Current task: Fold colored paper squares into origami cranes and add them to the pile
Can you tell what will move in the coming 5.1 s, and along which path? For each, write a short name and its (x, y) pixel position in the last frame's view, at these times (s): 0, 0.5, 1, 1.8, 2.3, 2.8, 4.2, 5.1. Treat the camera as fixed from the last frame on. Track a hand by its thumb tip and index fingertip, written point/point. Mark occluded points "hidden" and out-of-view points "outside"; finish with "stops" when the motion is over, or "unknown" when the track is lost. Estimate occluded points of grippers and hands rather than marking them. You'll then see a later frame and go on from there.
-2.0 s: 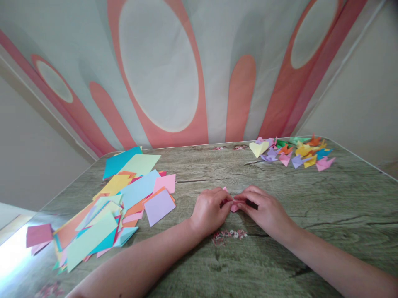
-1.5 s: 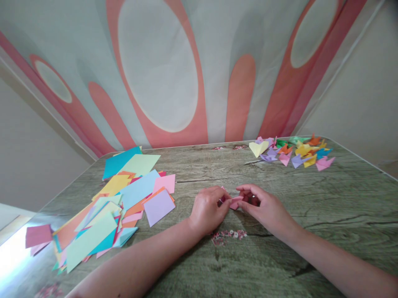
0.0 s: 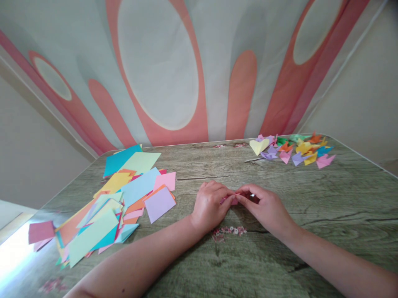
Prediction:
pink origami paper crane: (234, 199) (234, 200) (235, 200) (235, 198) (233, 198) (233, 199) (233, 199) (236, 191)
left hand: (235, 197)/(236, 199) (236, 198)/(236, 198) (236, 198)/(236, 200) (237, 198)/(235, 199) (226, 198)/(232, 189) (229, 200)/(233, 196) (227, 193)/(229, 191) (233, 197)/(234, 195)

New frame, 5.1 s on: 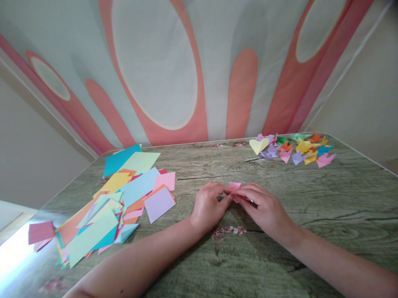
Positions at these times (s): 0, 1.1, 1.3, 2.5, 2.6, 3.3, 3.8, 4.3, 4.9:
pink origami paper crane: (235, 191) (238, 209) (236, 206) (237, 205) (237, 205) (237, 210) (236, 216) (236, 218) (240, 216)
left hand: (233, 197)/(234, 195) (235, 203)/(235, 205) (237, 200)/(233, 194) (234, 200)/(233, 204) (233, 199)/(232, 203) (233, 205)/(234, 208) (231, 208)/(230, 211) (230, 209)/(231, 211) (236, 206)/(235, 210)
right hand: (238, 198)/(232, 195) (242, 197)/(238, 198) (241, 197)/(240, 199) (243, 200)/(239, 204) stops

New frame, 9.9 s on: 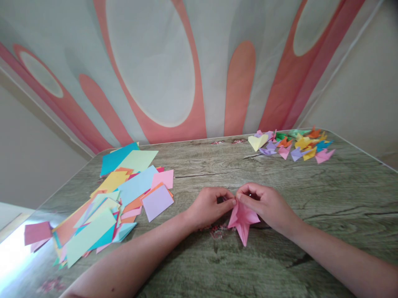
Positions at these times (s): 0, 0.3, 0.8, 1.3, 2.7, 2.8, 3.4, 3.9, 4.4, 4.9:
pink origami paper crane: (242, 219) (241, 219) (240, 216) (245, 210) (241, 206) (241, 206) (240, 206) (240, 207) (234, 199) (226, 204)
left hand: (235, 202)/(237, 206) (234, 203)/(235, 206) (234, 201)/(233, 208) (238, 206)/(238, 206) (235, 200)/(235, 201) (236, 199)/(233, 200) (234, 197)/(233, 199) (234, 199)/(234, 199) (232, 191)/(229, 195) (231, 193)/(230, 190)
right hand: (239, 197)/(238, 202) (237, 199)/(236, 202) (239, 194)/(238, 199) (241, 190)/(240, 195) (241, 192)/(240, 196) (241, 193)/(241, 197) (241, 193)/(240, 196) (242, 192)/(241, 195) (245, 191)/(244, 196) (241, 201)/(234, 203)

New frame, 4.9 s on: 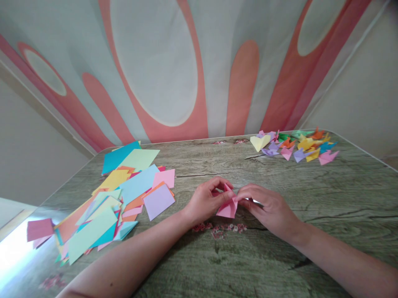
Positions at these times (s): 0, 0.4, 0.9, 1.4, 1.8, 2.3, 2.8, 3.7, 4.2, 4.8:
pink origami paper crane: (228, 204) (229, 201) (228, 202) (230, 211) (232, 214) (231, 213) (231, 212) (235, 211) (237, 208) (235, 206)
left hand: (233, 193)/(232, 190) (229, 188)/(226, 193) (232, 193)/(230, 191) (231, 198)/(233, 203) (230, 202)/(232, 207) (231, 199)/(230, 203) (232, 201)/(231, 203) (235, 202)/(234, 203) (236, 203)/(236, 204) (233, 196)/(233, 198)
right hand: (243, 202)/(236, 203) (244, 201)/(237, 203) (243, 202)/(235, 204) (241, 205)/(234, 210) (239, 207)/(237, 213) (237, 206)/(235, 209) (238, 205)/(237, 209) (238, 202)/(238, 206) (239, 200)/(240, 203) (239, 201)/(239, 204)

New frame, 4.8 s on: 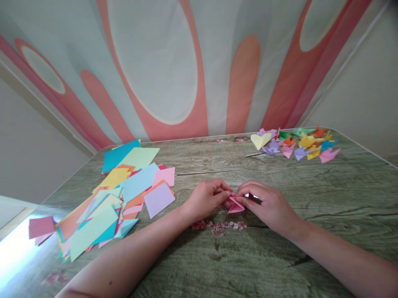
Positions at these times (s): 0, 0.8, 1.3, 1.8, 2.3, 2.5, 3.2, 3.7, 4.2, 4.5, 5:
pink origami paper crane: (235, 204) (236, 202) (236, 202) (235, 204) (234, 208) (233, 210) (232, 223) (227, 210) (232, 205) (235, 202) (239, 202)
left hand: (233, 194)/(233, 196) (230, 197)/(234, 199) (231, 197)/(236, 200) (231, 194)/(234, 194) (238, 197)/(236, 198) (237, 198)/(236, 200) (235, 205)/(234, 210) (228, 194)/(227, 197) (230, 188)/(229, 193) (231, 186)/(229, 192) (232, 186)/(231, 190)
right hand: (239, 199)/(240, 202) (238, 197)/(240, 201) (238, 198)/(238, 197) (239, 196)/(239, 198) (238, 197)/(239, 197) (238, 199)/(239, 199) (235, 206)/(237, 206) (239, 209)/(237, 207) (240, 198)/(243, 199) (239, 197)/(238, 199) (243, 192)/(243, 194)

